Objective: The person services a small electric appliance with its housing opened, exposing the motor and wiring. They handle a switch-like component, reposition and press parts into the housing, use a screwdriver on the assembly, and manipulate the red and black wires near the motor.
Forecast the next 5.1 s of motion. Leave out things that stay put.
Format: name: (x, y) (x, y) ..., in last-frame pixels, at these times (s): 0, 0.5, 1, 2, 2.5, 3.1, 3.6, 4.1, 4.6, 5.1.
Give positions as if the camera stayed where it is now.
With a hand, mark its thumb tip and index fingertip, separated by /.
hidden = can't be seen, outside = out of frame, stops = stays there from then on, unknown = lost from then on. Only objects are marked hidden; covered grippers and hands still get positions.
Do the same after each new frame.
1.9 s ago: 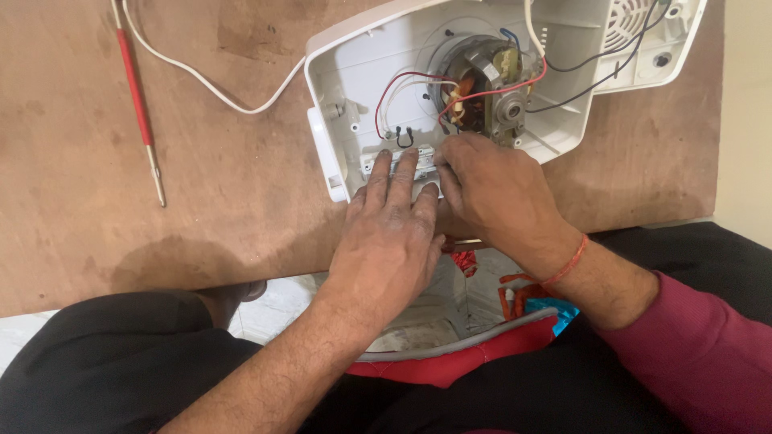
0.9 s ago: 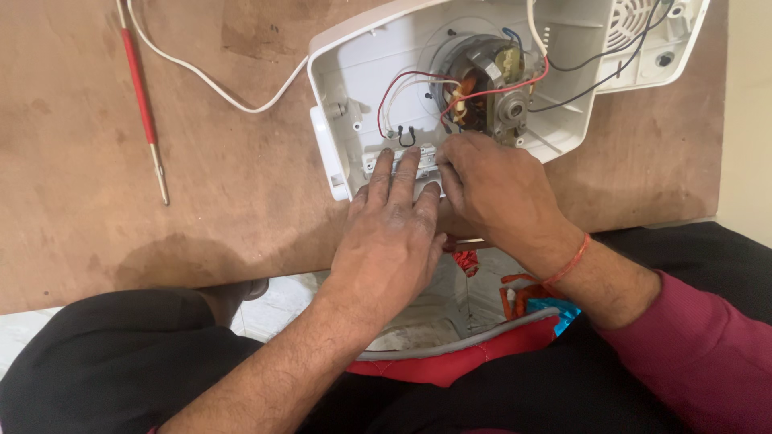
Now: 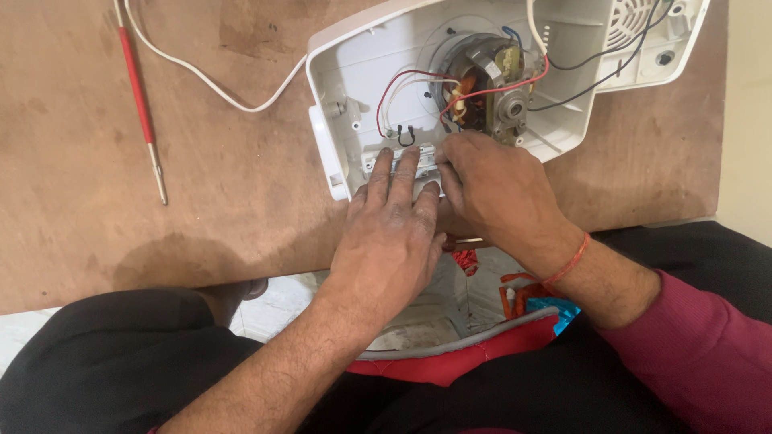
small metal clip: hidden hidden hidden hidden hidden hidden (480, 104) (472, 111) (492, 83) (478, 84)
left hand: (437, 241)/(425, 185) (438, 241)/(427, 185) (438, 242)/(428, 184) (440, 242)/(426, 184) (439, 242)/(426, 184) (437, 239)/(426, 184) (438, 240)/(425, 184) (437, 236)/(426, 183) (438, 232)/(425, 173) (407, 175)/(418, 139)
right hand: (443, 171)/(448, 159) (442, 172)/(447, 159) (443, 171)/(448, 159) (444, 173)/(448, 158) (444, 171)/(449, 159) (457, 153)/(460, 136) (487, 109)/(498, 104) (478, 117)/(484, 104) (502, 86)/(509, 78) (490, 93)/(492, 83)

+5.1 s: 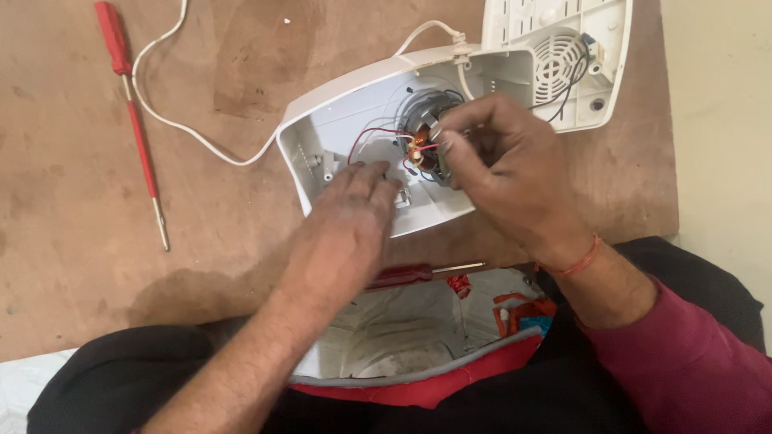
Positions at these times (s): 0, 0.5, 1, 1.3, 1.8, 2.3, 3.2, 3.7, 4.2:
small metal clip: (435, 133) (419, 153) (418, 153) (420, 156) (419, 167) (409, 186) (401, 184) (400, 189) (395, 191)
left hand: (384, 212)/(392, 180) (383, 207)/(394, 180) (384, 214)/(395, 186) (382, 214)/(393, 190) (404, 201)/(402, 167) (410, 197)/(401, 177) (392, 182)/(393, 186) (391, 182)/(398, 197) (388, 187)/(400, 203)
right hand: (447, 140)/(448, 131) (431, 157)/(432, 148) (429, 157)/(430, 148) (432, 158)/(434, 151) (433, 172)/(431, 162) (419, 190)/(417, 181) (410, 192)/(406, 175) (408, 197)/(410, 182) (401, 202)/(403, 182)

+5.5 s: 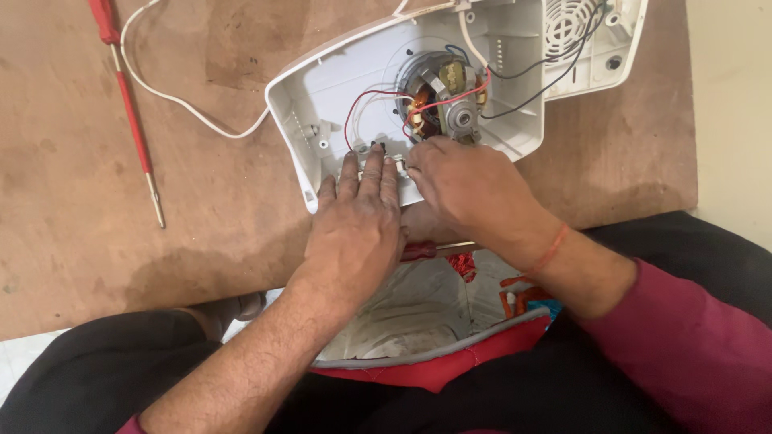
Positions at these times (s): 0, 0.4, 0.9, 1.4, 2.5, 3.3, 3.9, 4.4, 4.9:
left hand: (394, 226)/(385, 160) (387, 216)/(385, 157) (388, 206)/(388, 151) (391, 207)/(388, 151) (388, 216)/(389, 159) stops
right hand: (410, 177)/(416, 162) (421, 165)/(426, 164) (418, 154)/(419, 155) (420, 151)/(424, 154) (426, 164)/(427, 162) (431, 177)/(418, 164) (432, 181)/(415, 166) (443, 183)/(422, 167) (433, 174)/(423, 168)

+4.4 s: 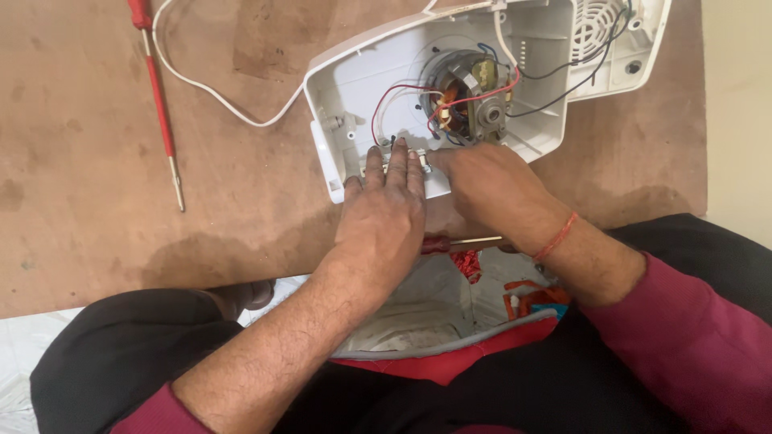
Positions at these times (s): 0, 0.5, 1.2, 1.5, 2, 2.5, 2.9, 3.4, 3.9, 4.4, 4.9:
white and metal switch block: (396, 163) (395, 163) (399, 163) (402, 163) (403, 164) (405, 159) (409, 120) (407, 124) (407, 127) (405, 158) (405, 165)
left hand: (403, 212)/(407, 154) (403, 214)/(408, 153) (421, 190)/(410, 151) (405, 186)/(414, 157) (401, 188)/(411, 159) (400, 173)/(408, 142) (395, 150)/(401, 101) (396, 155)/(402, 104) (395, 158)/(401, 110) (403, 181)/(413, 147) (403, 187)/(412, 163)
right hand: (457, 181)/(436, 165) (448, 172)/(438, 165) (446, 168)/(436, 155) (453, 170)/(442, 157) (451, 185)/(434, 155) (453, 185)/(442, 168) (446, 170)/(440, 167) (438, 167)/(440, 170) (440, 166)/(441, 170) (456, 154)/(451, 138) (444, 167)/(439, 150)

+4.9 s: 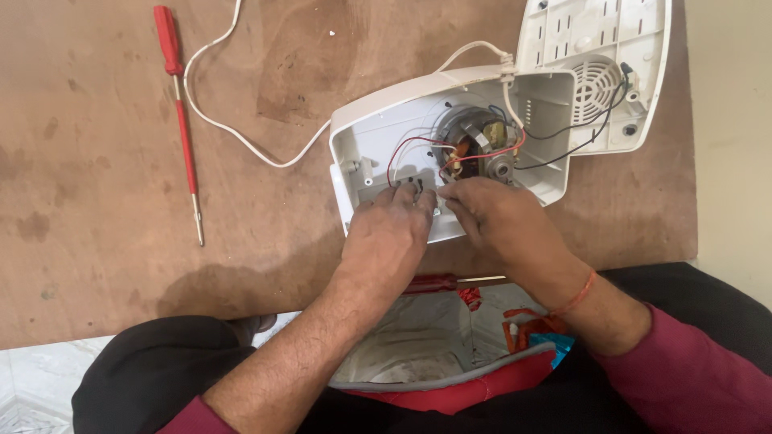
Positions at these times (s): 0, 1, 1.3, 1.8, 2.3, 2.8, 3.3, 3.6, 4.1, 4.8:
right hand: (451, 208)/(447, 192) (440, 195)/(451, 189) (445, 192)/(453, 189) (440, 198)/(448, 188) (443, 199)/(444, 187) stops

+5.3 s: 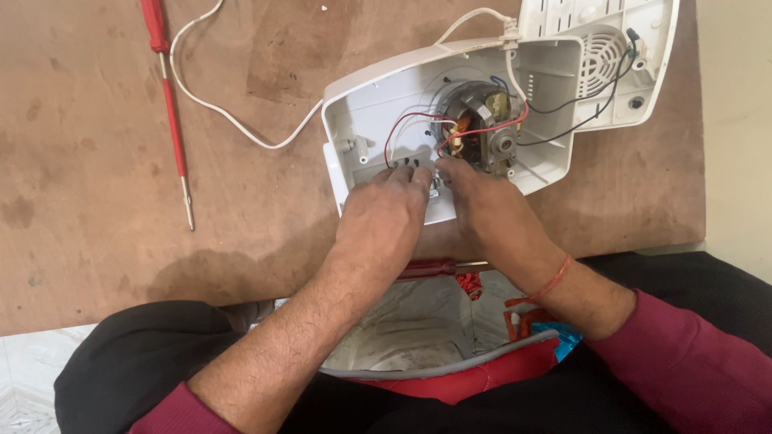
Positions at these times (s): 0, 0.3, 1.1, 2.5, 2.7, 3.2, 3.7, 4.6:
screwdriver with dark red translucent handle: (444, 266) (444, 266) (444, 266) (444, 266) (444, 266) (444, 266) (416, 266) (477, 99)
left hand: (408, 202)/(417, 180) (407, 204)/(417, 182) (408, 203)/(416, 183) (406, 207)/(413, 191) (406, 206)/(413, 191) (406, 207)/(414, 190) (400, 207)/(411, 181) (442, 132)/(454, 101)
right hand: (459, 188)/(444, 162) (454, 188)/(444, 164) (448, 195)/(448, 169) (449, 200)/(442, 170) (449, 199)/(442, 170) (451, 205)/(446, 184) (430, 283)/(419, 257) (470, 110)/(470, 76)

